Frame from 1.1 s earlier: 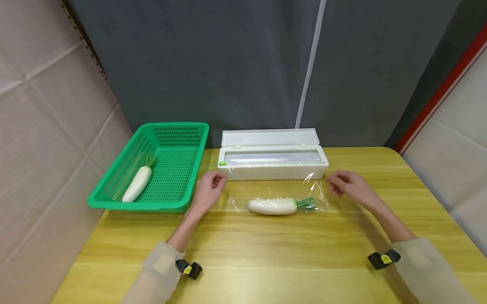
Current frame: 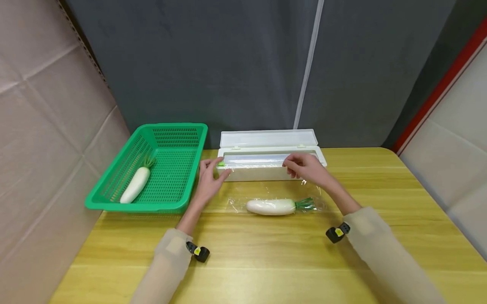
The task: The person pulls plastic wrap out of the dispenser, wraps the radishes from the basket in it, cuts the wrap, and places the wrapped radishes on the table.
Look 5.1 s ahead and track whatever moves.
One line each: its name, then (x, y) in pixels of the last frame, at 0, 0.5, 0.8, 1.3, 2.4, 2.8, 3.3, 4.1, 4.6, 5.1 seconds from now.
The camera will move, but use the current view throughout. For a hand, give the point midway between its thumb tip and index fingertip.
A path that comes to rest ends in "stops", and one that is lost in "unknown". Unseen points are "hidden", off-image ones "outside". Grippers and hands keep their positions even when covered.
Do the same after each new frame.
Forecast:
right hand: (284, 166) (269, 166) (262, 163) (244, 160) (219, 165) (222, 164) (223, 164) (224, 164) stops

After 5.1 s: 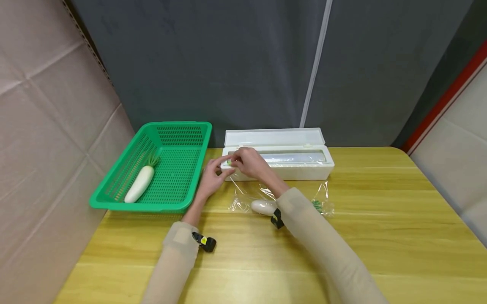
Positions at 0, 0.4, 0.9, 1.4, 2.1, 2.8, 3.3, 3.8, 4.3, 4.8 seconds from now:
small green slide cutter: (229, 163) (230, 163) (240, 164) (245, 163) (255, 163) (264, 163) (271, 163) (273, 163) (276, 163) (279, 163)
right hand: (231, 164) (233, 164) (239, 164) (245, 164) (255, 164) (265, 164) (272, 163) (274, 163) (276, 163) (280, 163)

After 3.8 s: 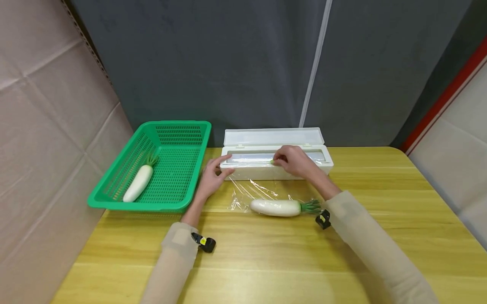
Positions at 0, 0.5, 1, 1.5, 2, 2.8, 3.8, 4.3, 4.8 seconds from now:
small green slide cutter: (272, 162) (275, 163) (278, 162) (287, 162) (295, 162) (307, 161) (320, 161) stops
right hand: (273, 163) (276, 163) (279, 163) (289, 162) (297, 162) (308, 162) (323, 162) (325, 162) (327, 162)

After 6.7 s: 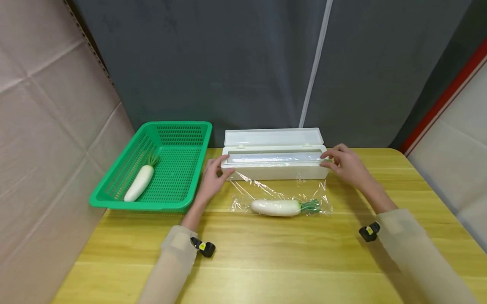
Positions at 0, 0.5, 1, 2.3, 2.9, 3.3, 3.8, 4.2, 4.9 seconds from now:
clear plastic wrap sheet: (280, 192) (280, 192) (279, 193) (282, 196) (282, 200) (283, 205) stops
left hand: (231, 163) (229, 168) (230, 172) (233, 182) (235, 194) (235, 205) (232, 212) (230, 217) (232, 216)
right hand: (324, 163) (324, 166) (325, 166) (335, 172) (339, 183) (343, 193) (340, 210) (334, 219) (328, 220)

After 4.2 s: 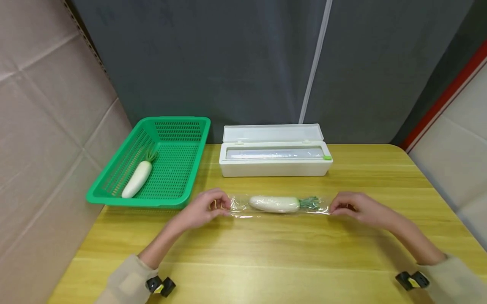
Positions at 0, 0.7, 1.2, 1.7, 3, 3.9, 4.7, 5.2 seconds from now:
white radish with green leaves: (280, 204) (280, 204) (279, 203) (279, 201) (281, 202) (283, 194) (287, 186) (283, 185)
clear plastic wrap sheet: (280, 206) (280, 204) (279, 203) (279, 201) (281, 202) (283, 194) (289, 185) (285, 185)
left hand: (229, 214) (230, 213) (232, 210) (236, 215) (245, 202) (243, 198) (244, 189) (239, 186)
right hand: (333, 216) (327, 217) (326, 210) (324, 206) (316, 204) (326, 188) (337, 188) (335, 190)

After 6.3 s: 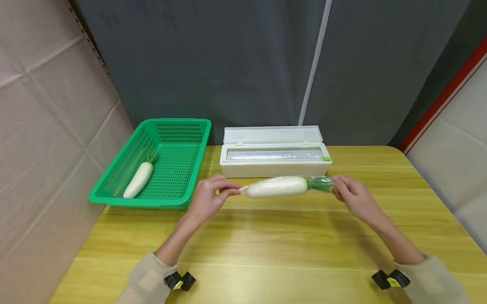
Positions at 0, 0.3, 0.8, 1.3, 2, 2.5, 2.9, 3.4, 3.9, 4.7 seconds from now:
white radish with green leaves: (285, 187) (285, 187) (287, 187) (289, 189) (288, 197) (288, 193) (286, 181) (289, 178) (294, 172) (319, 152)
clear plastic wrap sheet: (287, 186) (286, 186) (289, 187) (290, 189) (290, 196) (290, 191) (288, 177) (291, 174) (297, 168) (321, 148)
left hand: (239, 191) (238, 189) (243, 192) (249, 194) (278, 206) (285, 204) (289, 192) (292, 186) (292, 180) (269, 170)
right hand: (336, 188) (335, 190) (334, 182) (327, 180) (314, 182) (306, 169) (297, 176) (293, 179) (299, 172) (322, 154)

